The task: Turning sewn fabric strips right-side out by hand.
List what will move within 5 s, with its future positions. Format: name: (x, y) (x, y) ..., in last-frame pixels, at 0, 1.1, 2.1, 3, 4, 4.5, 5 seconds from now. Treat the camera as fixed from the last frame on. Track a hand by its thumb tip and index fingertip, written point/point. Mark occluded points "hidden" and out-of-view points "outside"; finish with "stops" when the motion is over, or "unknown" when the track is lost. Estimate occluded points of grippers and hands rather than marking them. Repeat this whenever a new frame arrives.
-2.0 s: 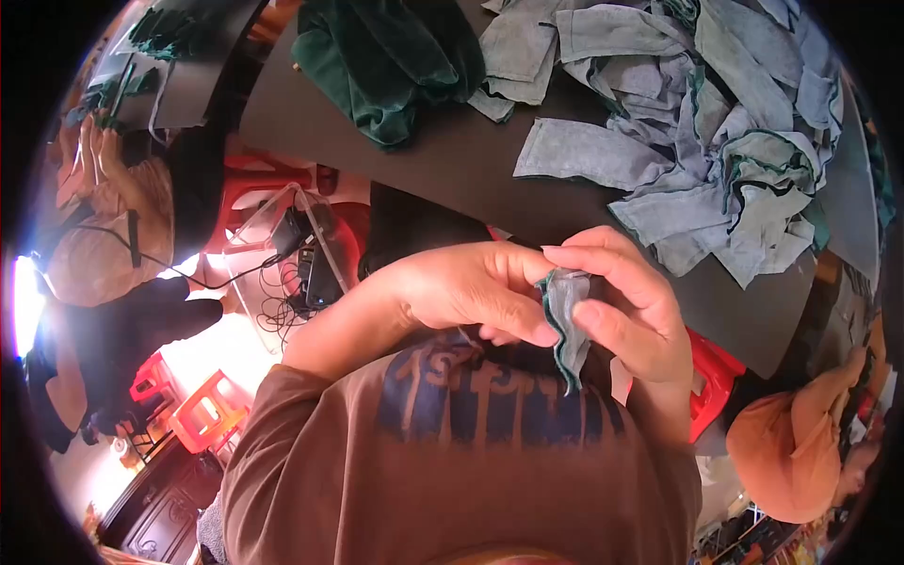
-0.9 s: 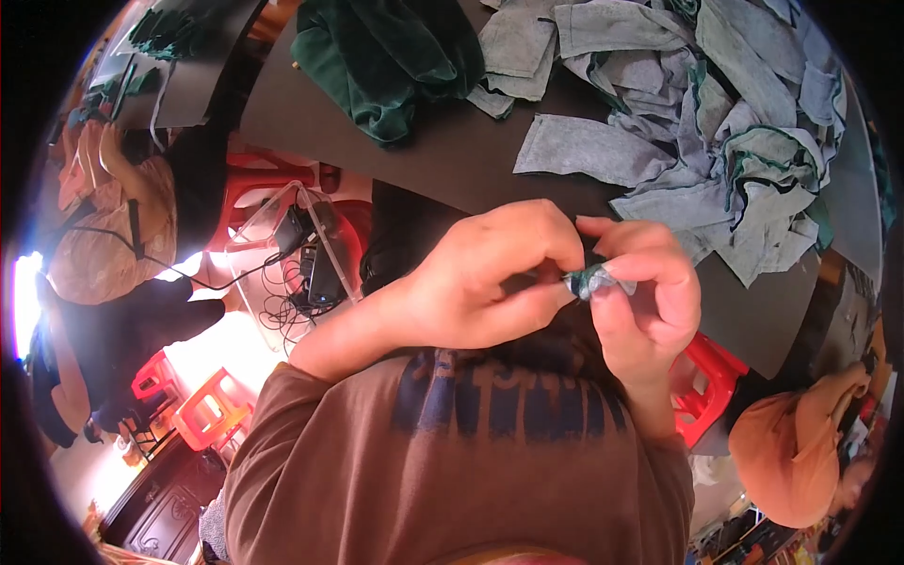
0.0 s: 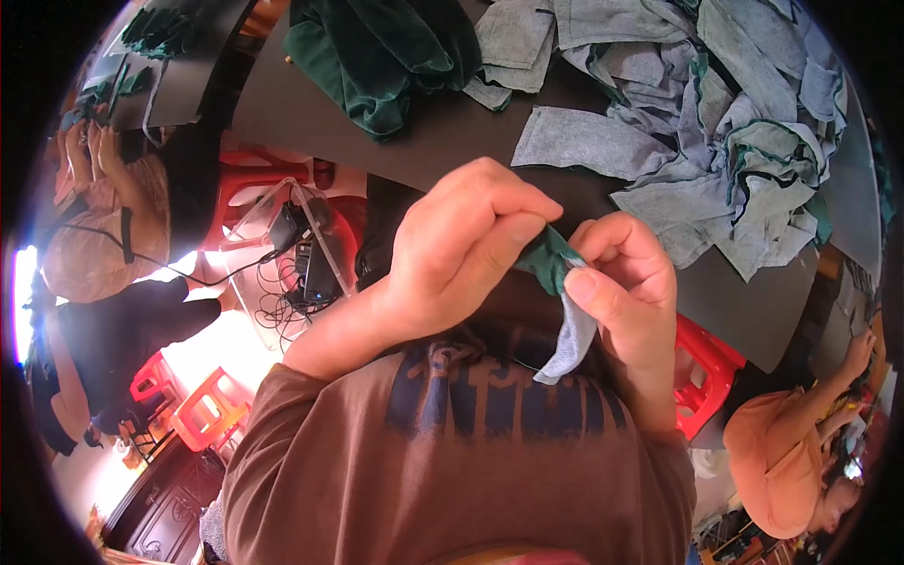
green velvet strip with gray backing: (559, 282) (576, 221) (613, 210) (556, 223) (546, 228) (530, 276) (514, 280)
left hand: (527, 217)/(539, 205) (539, 300)/(573, 280) (526, 299)/(585, 219) (543, 285)/(601, 245) (567, 277)/(595, 219) (523, 347)/(553, 309) (508, 315)/(533, 292)
right hand: (574, 282)/(582, 251) (591, 283)/(614, 238) (565, 266)/(591, 232) (522, 318)/(530, 272) (536, 265)/(543, 196) (565, 273)/(554, 224) (540, 287)/(547, 254)

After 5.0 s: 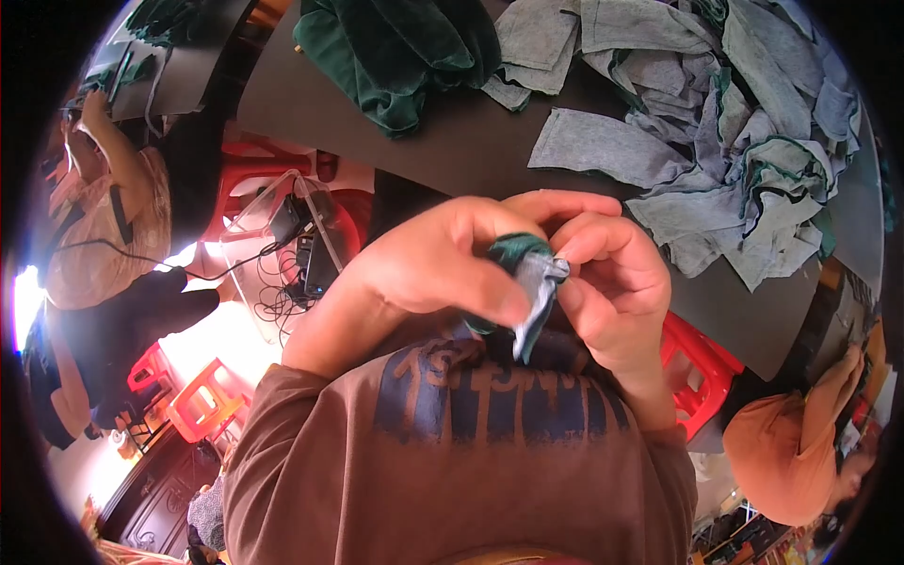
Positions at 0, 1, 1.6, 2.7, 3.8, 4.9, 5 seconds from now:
green velvet strip with gray backing: (528, 285) (612, 285) (609, 279) (644, 287) (554, 292) outside outside
left hand: (522, 321)/(547, 298) (588, 276)/(603, 261) (585, 279)/(588, 247) (568, 330)/(590, 311) (534, 225)/(484, 246) (483, 85)/(479, 15) (466, 67)/(458, 5)
right hand: (553, 292)/(563, 260) (588, 300)/(620, 281) (591, 300)/(619, 286) (631, 300)/(655, 261) (582, 298)/(566, 268) (543, 280)/(526, 267) (546, 285)/(530, 270)

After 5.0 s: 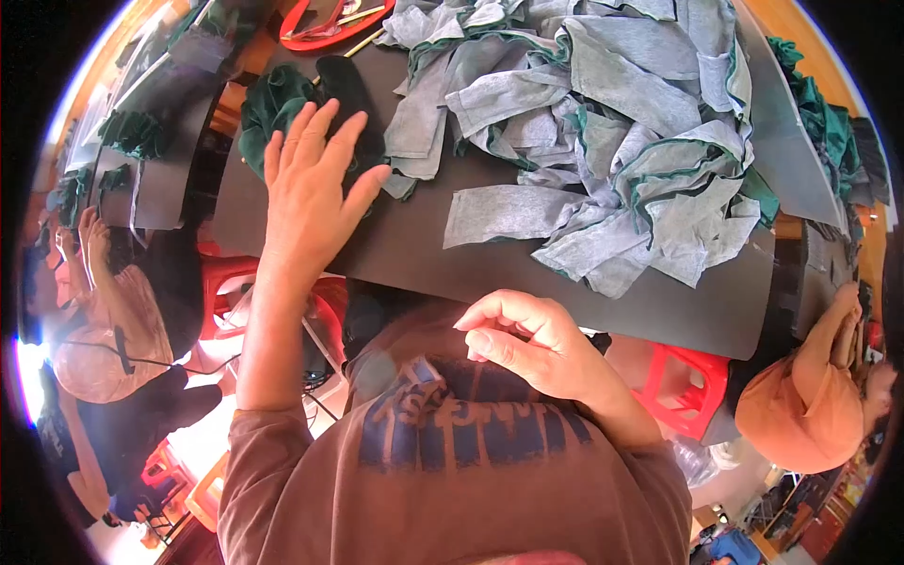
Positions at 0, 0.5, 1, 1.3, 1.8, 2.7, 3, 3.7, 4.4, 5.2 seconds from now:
green velvet strip with gray backing: (294, 119) (305, 145) stops
green velvet strip with gray backing: (514, 213) (522, 214) (512, 257) (520, 262) (524, 273) (515, 289) (505, 287) (511, 270) (538, 260) (511, 286)
left hand: (382, 173)/(365, 118) (484, 248)/(489, 219) (467, 339)/(464, 320) (472, 362)/(472, 340) (500, 336)/(479, 273) (493, 315)/(488, 299) (480, 291)/(478, 274) (473, 310)/(501, 300) (484, 341)/(512, 275) (431, 356)/(533, 306)
right hand: (477, 341)/(464, 331) (478, 355)/(468, 345) (537, 284)/(511, 287) (535, 279)/(530, 295) (511, 304)/(529, 310) (528, 303)/(526, 313) (501, 315)/(502, 312) (513, 313)/(526, 315) (505, 316)/(518, 314) (516, 276)/(445, 285)

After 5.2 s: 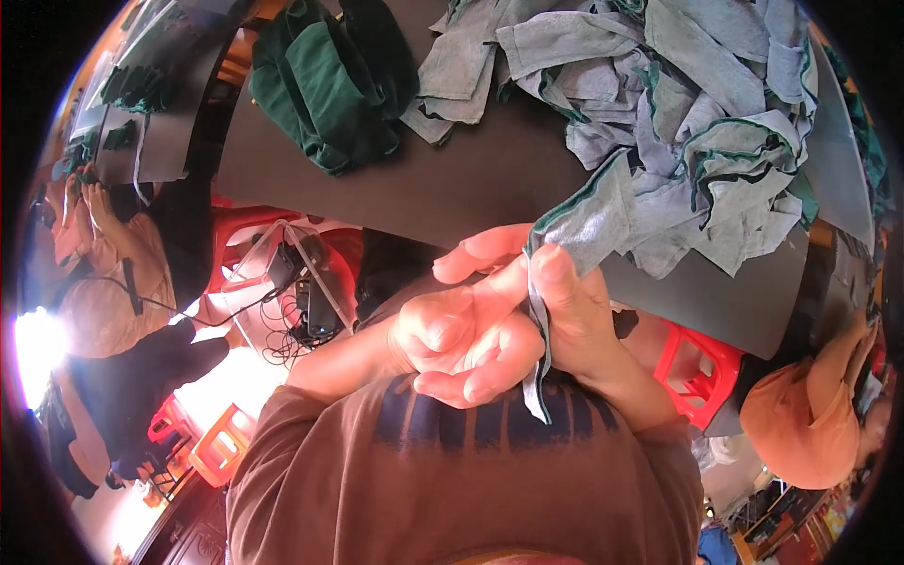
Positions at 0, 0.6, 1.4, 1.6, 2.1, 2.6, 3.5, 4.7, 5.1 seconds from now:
green velvet strip with gray backing: (559, 251) (567, 282) (553, 270) (541, 279) (545, 316) (527, 336) (499, 317) (552, 297) (536, 299)
left hand: (463, 327)/(576, 276) (513, 263)/(531, 312) (512, 249)/(529, 291) (504, 273)/(487, 350) (541, 339)/(543, 336) (513, 357)/(526, 352) (502, 288)/(491, 275) (522, 314)/(523, 298) (505, 287)/(524, 273)
right hand: (570, 241)/(481, 244) (556, 292)/(515, 236) (570, 305)/(540, 198) (555, 285)/(503, 233) (514, 331)/(496, 248) (544, 341)/(520, 297) (510, 335)/(515, 321) (544, 304)/(574, 284) (539, 301)/(553, 265)

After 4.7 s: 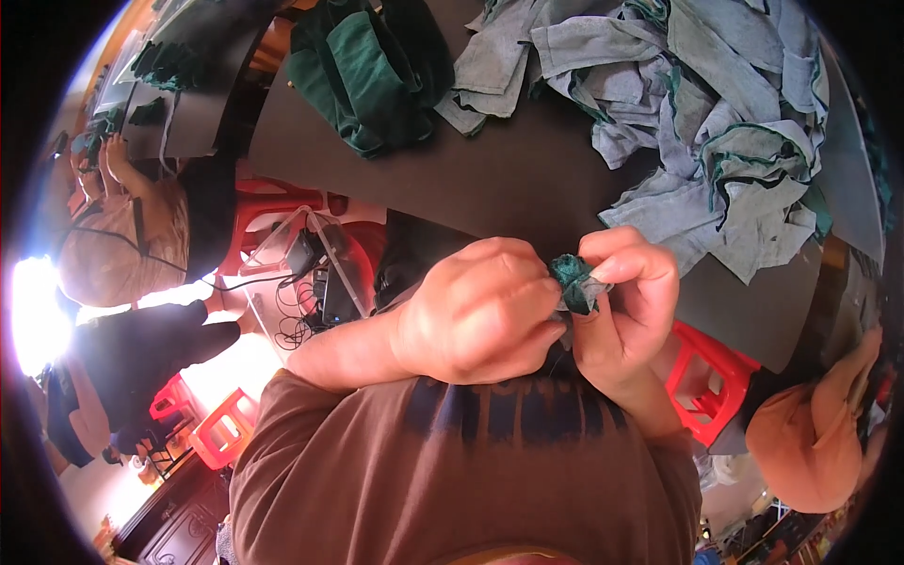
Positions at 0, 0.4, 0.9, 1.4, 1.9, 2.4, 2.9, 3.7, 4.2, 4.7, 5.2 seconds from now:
green velvet strip with gray backing: (573, 284) (557, 285) (560, 277) (560, 269) (553, 272) (573, 263) (551, 261) (597, 244) (573, 190) (576, 212) (569, 235)
left hand: (542, 301)/(545, 281) (528, 273)/(547, 260) (530, 267)/(535, 251) (551, 272)/(548, 242) (522, 242)/(518, 236) (464, 208)/(457, 155) (500, 250)/(519, 203) (548, 290)/(567, 266) (544, 305)/(594, 225) (541, 329)/(573, 209) (489, 370)/(555, 239)
right hand: (565, 291)/(595, 271) (560, 287)/(575, 254) (562, 294)/(567, 255) (548, 270)/(570, 249) (564, 295)/(585, 270) (609, 283)/(625, 254) (599, 289)/(591, 258) (588, 275)/(602, 262) (578, 276)/(615, 218) (567, 270)/(584, 248) (532, 297)/(538, 275)

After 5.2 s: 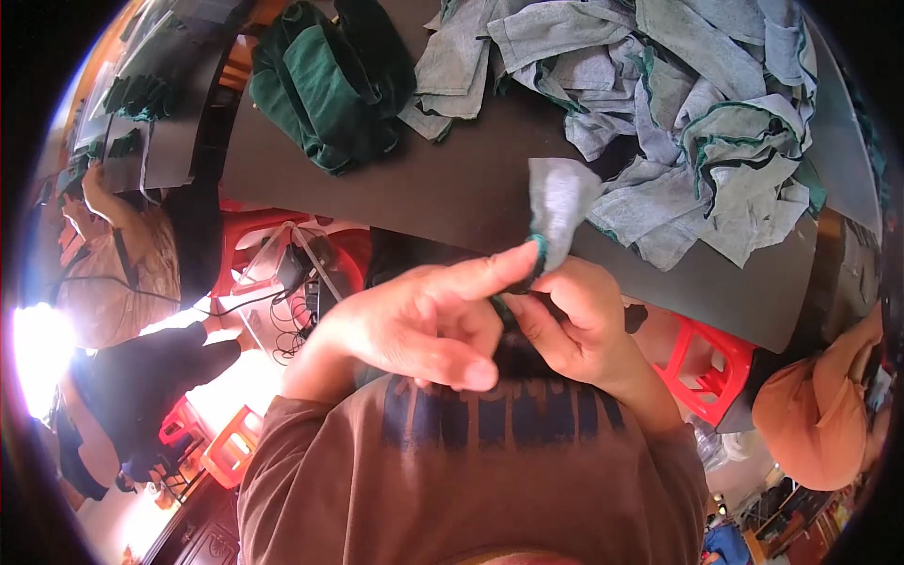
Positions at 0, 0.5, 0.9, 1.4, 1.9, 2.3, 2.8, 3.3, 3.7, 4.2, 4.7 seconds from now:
green velvet strip with gray backing: (548, 237) (570, 266) (573, 255) (587, 284) (569, 303) (572, 292) (544, 291) (529, 299) (540, 310) (520, 323) (511, 288)
left hand: (474, 383)/(534, 243) (529, 392)/(580, 262) (518, 409)/(577, 285) (495, 388)/(596, 283) (463, 368)/(511, 323) (506, 375)/(597, 305) (467, 312)/(571, 295) (495, 261)/(477, 311) (532, 340)/(550, 323) (508, 339)/(518, 301) (493, 286)/(515, 262)
right hand: (515, 303)/(518, 281) (636, 286)/(551, 200) (584, 252)/(497, 263) (637, 281)/(515, 191) (507, 329)/(442, 320) (575, 333)/(502, 209) (557, 273)/(488, 235) (518, 314)/(492, 223) (558, 293)/(533, 257) (542, 297)/(538, 290) (548, 289)/(532, 269)

